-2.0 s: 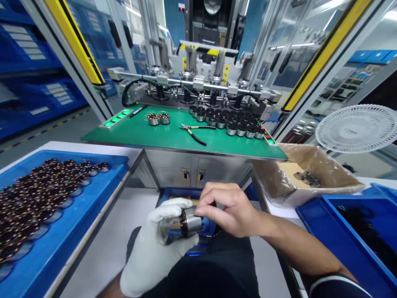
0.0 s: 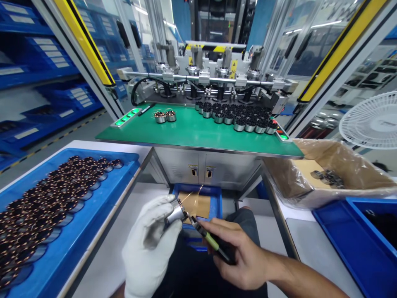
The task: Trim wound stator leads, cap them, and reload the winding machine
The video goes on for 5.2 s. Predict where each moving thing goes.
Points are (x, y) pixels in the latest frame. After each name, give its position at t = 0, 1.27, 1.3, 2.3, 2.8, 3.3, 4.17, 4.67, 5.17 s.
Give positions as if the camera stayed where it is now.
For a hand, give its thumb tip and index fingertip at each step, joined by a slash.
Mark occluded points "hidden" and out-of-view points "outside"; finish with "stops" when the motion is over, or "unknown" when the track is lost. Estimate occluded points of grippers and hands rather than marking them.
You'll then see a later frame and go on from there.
copper-wound stator: (176, 213) (177, 218) (178, 218) (110, 167) hidden hidden hidden hidden hidden
copper-wound stator: (160, 117) (160, 117) (160, 117) (160, 117) (160, 117) (160, 117) (196, 193) (188, 192) (187, 195)
green and black wire cutters: (209, 238) (210, 239) (209, 237) (204, 129) stops
right hand: (219, 260)/(195, 223) (222, 268)/(192, 244) (221, 265)/(192, 240) unknown

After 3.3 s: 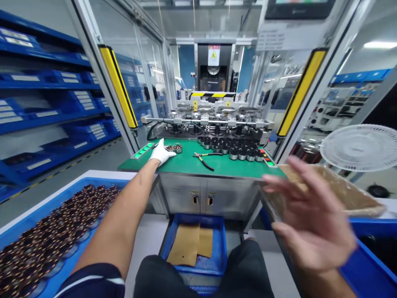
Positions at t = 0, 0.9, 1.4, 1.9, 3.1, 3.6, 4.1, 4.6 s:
copper-wound stator: (169, 149) (199, 216) (192, 216) (191, 217) (195, 226) (201, 236) (203, 240) (197, 236)
left hand: (176, 152)/(165, 138) (197, 219)/(202, 200) (192, 220)/(194, 201) unknown
right hand: (267, 218)/(283, 179) (208, 221)/(211, 222) (207, 222)/(210, 224) (207, 237)/(209, 241) (216, 230)/(217, 237) (219, 216)/(221, 226) (220, 213)/(221, 217) (212, 228)/(214, 235)

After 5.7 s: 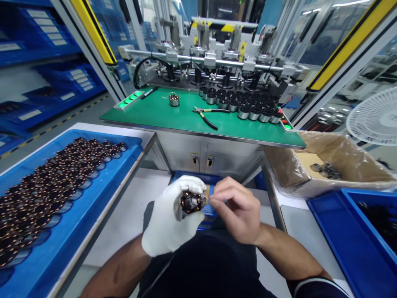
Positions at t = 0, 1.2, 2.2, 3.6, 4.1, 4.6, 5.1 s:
copper-wound stator: (192, 203) (194, 209) (206, 206) (192, 194) (202, 198) (187, 189) (170, 185)
left hand: (199, 206)/(203, 195) (204, 207)/(199, 190) (171, 192)/(192, 198) (189, 193)/(203, 195) (204, 211)/(203, 193) (191, 198)/(186, 181) (177, 190)/(170, 173)
right hand: (211, 199)/(209, 203) (213, 210)/(209, 211) (223, 204)/(216, 208) (198, 189)/(198, 191) (200, 178)/(205, 185) (196, 144)/(198, 141) (206, 134)/(208, 121)

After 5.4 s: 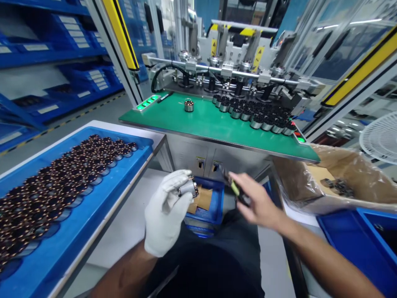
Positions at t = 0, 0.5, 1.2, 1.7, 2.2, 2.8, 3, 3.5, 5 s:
copper-wound stator: (188, 190) (196, 191) (195, 192) (197, 199) (183, 202) (119, 157) (118, 152) hidden hidden
copper-wound stator: (189, 105) (189, 105) (189, 105) (189, 105) (189, 105) (189, 105) (189, 105) (187, 103) (205, 178)
green and black wire cutters: (234, 188) (225, 222) (232, 227) (227, 228) (219, 213) (221, 122) (220, 121) (217, 122) (225, 122)
left hand: (189, 191)/(188, 179) (197, 195)/(198, 183) (201, 204)/(189, 182) (200, 213)/(195, 192) (185, 211)/(183, 195) (127, 158)/(123, 155) (123, 154)/(115, 148) (189, 111)/(188, 102) (213, 190)/(208, 179)
right hand: (239, 198)/(228, 172) (230, 244)/(216, 202) (241, 254)/(221, 209) (239, 261)/(215, 212) (229, 239)/(208, 206) (221, 128)/(221, 117) (218, 128)/(219, 122) (214, 126)/(216, 124) (216, 232)/(213, 225)

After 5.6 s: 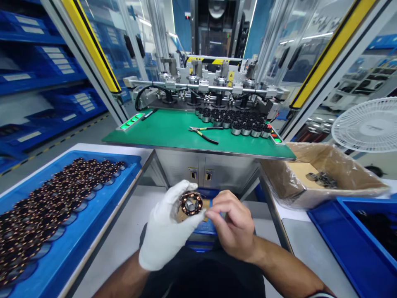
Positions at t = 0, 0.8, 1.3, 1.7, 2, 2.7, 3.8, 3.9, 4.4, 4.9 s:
copper-wound stator: (192, 204) (199, 212) (193, 208) (188, 209) (190, 212) (195, 213) (191, 221) (190, 218) (200, 230) (196, 216)
left hand: (199, 208)/(188, 184) (201, 215)/(196, 186) (203, 211)/(197, 195) (199, 212)/(191, 196) (200, 213)/(194, 197) (200, 217)/(200, 202) (198, 220)/(200, 209) (198, 220)/(199, 209) (213, 231)/(206, 221) (204, 215)/(205, 202)
right hand: (207, 212)/(207, 218) (200, 218)/(199, 204) (208, 220)/(211, 211) (205, 233)/(210, 208) (211, 211)/(212, 215) (210, 207)/(211, 212) (210, 215)/(208, 220) (214, 226)/(209, 229) (210, 250)/(210, 244) (212, 223)/(211, 221)

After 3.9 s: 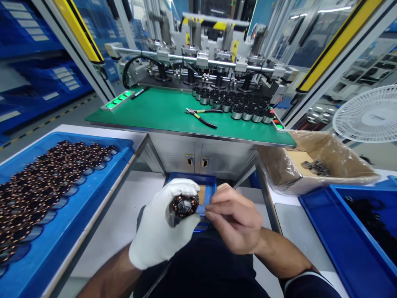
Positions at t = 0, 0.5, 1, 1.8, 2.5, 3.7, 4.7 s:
copper-wound stator: (185, 204) (196, 216) (192, 203) (196, 191) (192, 221) (181, 206) (189, 197)
left hand: (194, 207)/(195, 196) (209, 217)/(202, 208) (201, 202)/(202, 189) (187, 194)/(193, 212) (171, 189)/(205, 217) (152, 184)/(179, 182) (193, 211)/(184, 182)
right hand: (211, 213)/(205, 216) (206, 237)/(206, 231) (209, 210)/(208, 208) (210, 196)/(208, 199) (212, 210)/(207, 215) (198, 195)/(195, 200) (195, 192)/(196, 195)

